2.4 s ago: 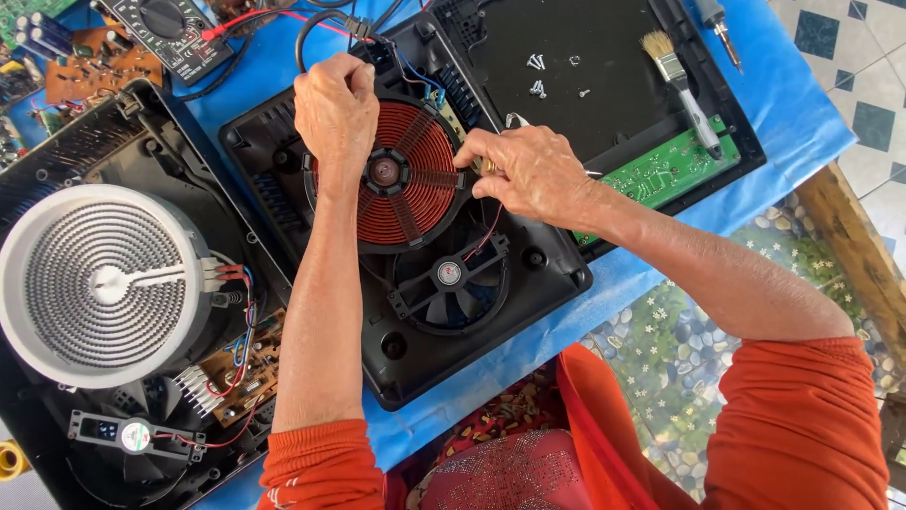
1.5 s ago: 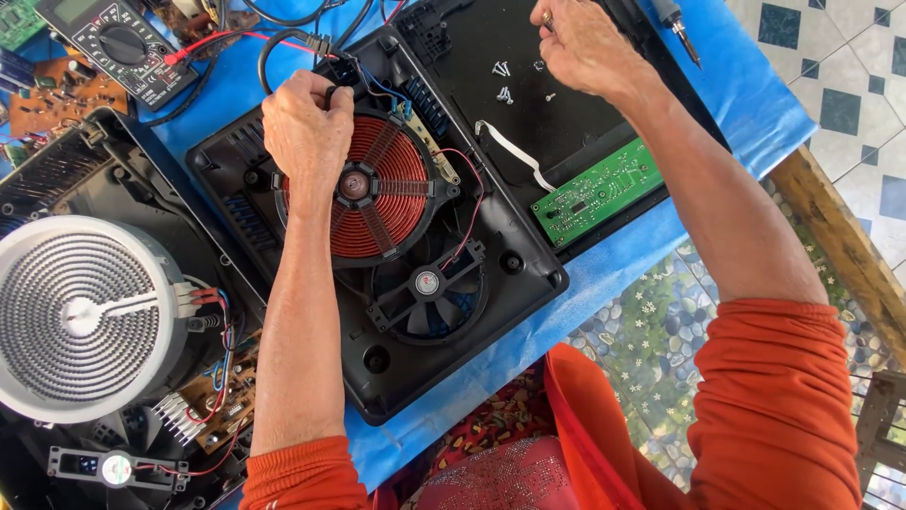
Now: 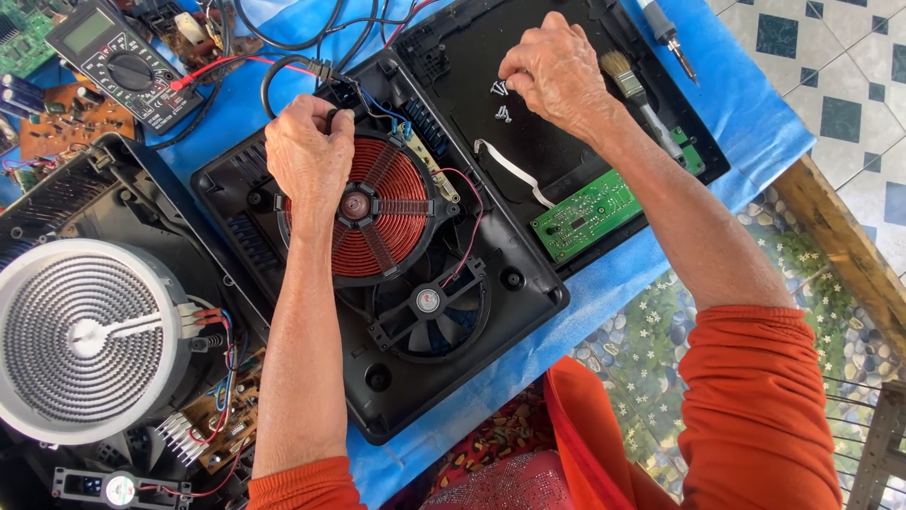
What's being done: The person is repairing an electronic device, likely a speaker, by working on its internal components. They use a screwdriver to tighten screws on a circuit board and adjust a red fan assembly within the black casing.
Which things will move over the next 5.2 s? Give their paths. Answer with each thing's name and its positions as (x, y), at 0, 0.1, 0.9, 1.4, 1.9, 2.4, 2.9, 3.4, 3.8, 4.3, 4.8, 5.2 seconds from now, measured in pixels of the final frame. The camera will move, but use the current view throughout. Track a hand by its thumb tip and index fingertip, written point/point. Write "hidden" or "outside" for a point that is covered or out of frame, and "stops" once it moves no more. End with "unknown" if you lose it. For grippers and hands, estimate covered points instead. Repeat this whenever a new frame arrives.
round copper induction coil: (355, 207) (356, 206) (357, 206) (360, 203) (356, 200) (358, 199) (370, 189) (367, 187) (371, 185) (371, 186) (369, 189) (355, 196)
left hand: (340, 115)/(334, 119) (340, 115)/(334, 121) (340, 116)/(334, 120) (314, 119)/(325, 113) (323, 133)/(325, 119) (322, 130)/(327, 119) (332, 125)/(336, 121) (332, 132)/(335, 122) (335, 132)/(333, 119) (333, 137)/(336, 116) (328, 140)/(331, 124) (394, 188)/(307, 120)
right hand: (512, 76)/(509, 81) (507, 76)/(505, 79) (521, 70)/(521, 84) (476, 54)/(471, 43) (331, 97)/(334, 98) (326, 103)/(340, 104) (338, 100)/(348, 100) (345, 102)/(332, 100) (339, 94)/(345, 95) (338, 87)/(342, 85) (341, 93)/(347, 90) (323, 102)/(334, 99)

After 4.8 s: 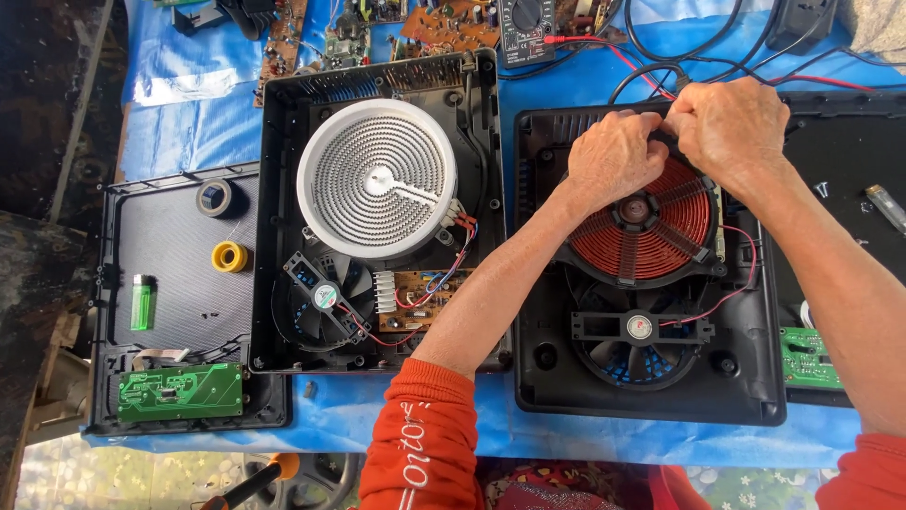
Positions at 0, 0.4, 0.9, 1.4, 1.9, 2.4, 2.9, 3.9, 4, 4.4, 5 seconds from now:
round copper induction coil: (634, 210) (624, 209) (621, 199) (617, 204) (620, 208) (638, 212) stops
left hand: (646, 151)/(655, 139) (672, 227)/(645, 125) (622, 281)/(678, 213) (613, 273)/(675, 213) (623, 266)/(676, 218) (689, 230)/(689, 182) (666, 139)/(675, 113) (658, 142)/(666, 113) (659, 142)/(668, 114) (668, 139)/(671, 114) (667, 136)/(671, 112)
right hand: (682, 118)/(688, 118) (666, 117)/(675, 120) (676, 111)/(687, 118) (667, 109)/(688, 113) (656, 114)/(683, 109) (689, 130)/(687, 122) (682, 127)/(689, 126) (679, 119)/(695, 125) (681, 114)/(695, 125) (678, 113)/(696, 118) (671, 115)/(698, 115)

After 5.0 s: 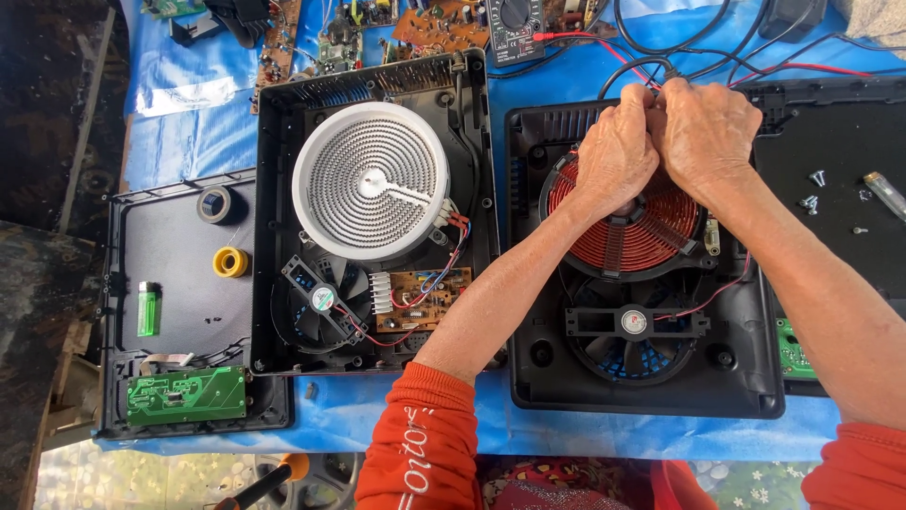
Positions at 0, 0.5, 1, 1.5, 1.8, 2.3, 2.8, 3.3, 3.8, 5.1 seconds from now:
right hand: (648, 108)/(676, 106) (657, 106)/(666, 109) (651, 108)/(668, 120) (652, 111)/(674, 123) (659, 114)/(673, 114) (654, 115)/(669, 114) (660, 114)/(673, 115) (647, 110)/(685, 124) (665, 108)/(672, 118) (660, 117)/(675, 114)

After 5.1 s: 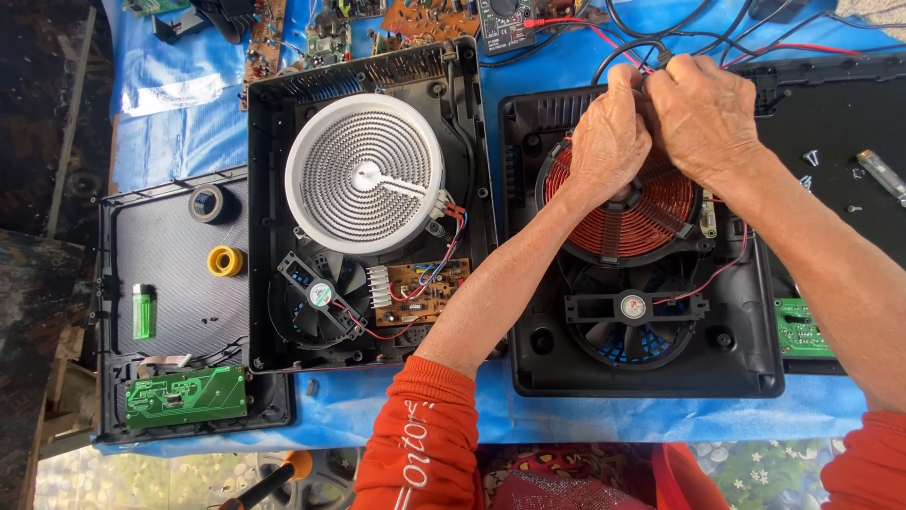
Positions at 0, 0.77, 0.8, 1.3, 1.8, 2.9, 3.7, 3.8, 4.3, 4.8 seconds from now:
clear-handled tester screwdriver: (882, 173) (882, 173) (882, 173) (882, 173) hidden (872, 118) (742, 58) (740, 60) (726, 62) (725, 50)
left hand: (629, 114)/(636, 80) (629, 112)/(634, 83) (630, 110)/(634, 84) (633, 118)/(639, 77) (639, 124)/(667, 100) (625, 117)/(659, 97) (618, 119)/(655, 101) stops
right hand: (651, 101)/(666, 97) (655, 101)/(662, 96) (654, 101)/(660, 95) (656, 102)/(678, 99) outside (876, 81)/(888, 68) (711, 67)/(744, 38) (710, 71)/(743, 35) (703, 69)/(729, 34) (702, 52)/(725, 8)

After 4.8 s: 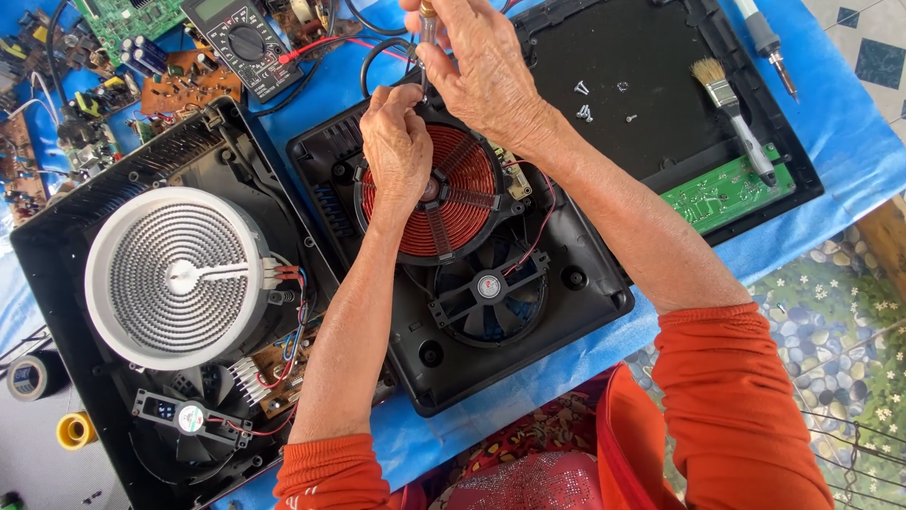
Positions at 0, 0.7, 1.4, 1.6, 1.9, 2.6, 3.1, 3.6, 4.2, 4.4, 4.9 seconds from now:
clear-handled tester screwdriver: (426, 38) (358, 19) (354, 30) (353, 33) hidden hidden hidden hidden hidden hidden hidden
left hand: (406, 121)/(422, 95) (403, 121)/(414, 105) (405, 119)/(419, 96) (405, 121)/(408, 129) (406, 124)/(406, 131) (404, 117)/(417, 89) (436, 101)/(416, 95) (407, 115)/(407, 131) (404, 116)/(416, 99) (424, 108)/(417, 105) (406, 115)/(419, 90)
right hand: (420, 42)/(402, 3) (377, 38)/outside (390, 63)/(385, 49) (365, 38)/(369, 32) (370, 64)/(368, 64) (402, 61)/(398, 53) (356, 54)/(339, 31) (368, 49)/(383, 61) (398, 67)/(401, 62) (375, 52)/(383, 55) (392, 62)/(385, 54)

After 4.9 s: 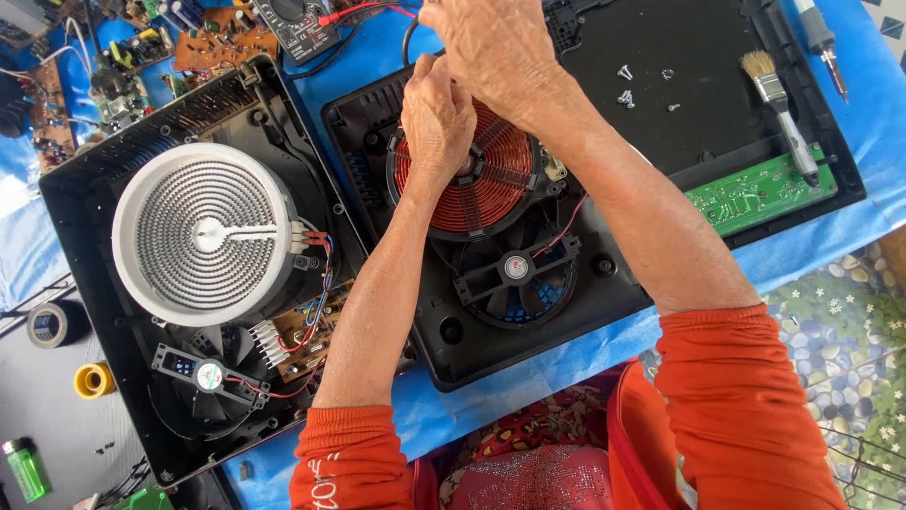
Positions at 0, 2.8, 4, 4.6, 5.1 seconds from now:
clear-handled tester screwdriver: hidden hidden (432, 12) outside outside
left hand: (448, 91)/(463, 66) (452, 95)/(458, 65) (458, 104)/(460, 80) stops
right hand: (442, 33)/(436, 25) (474, 27)/(486, 49) (446, 21)/outside (409, 12)/outside (418, 8)/outside

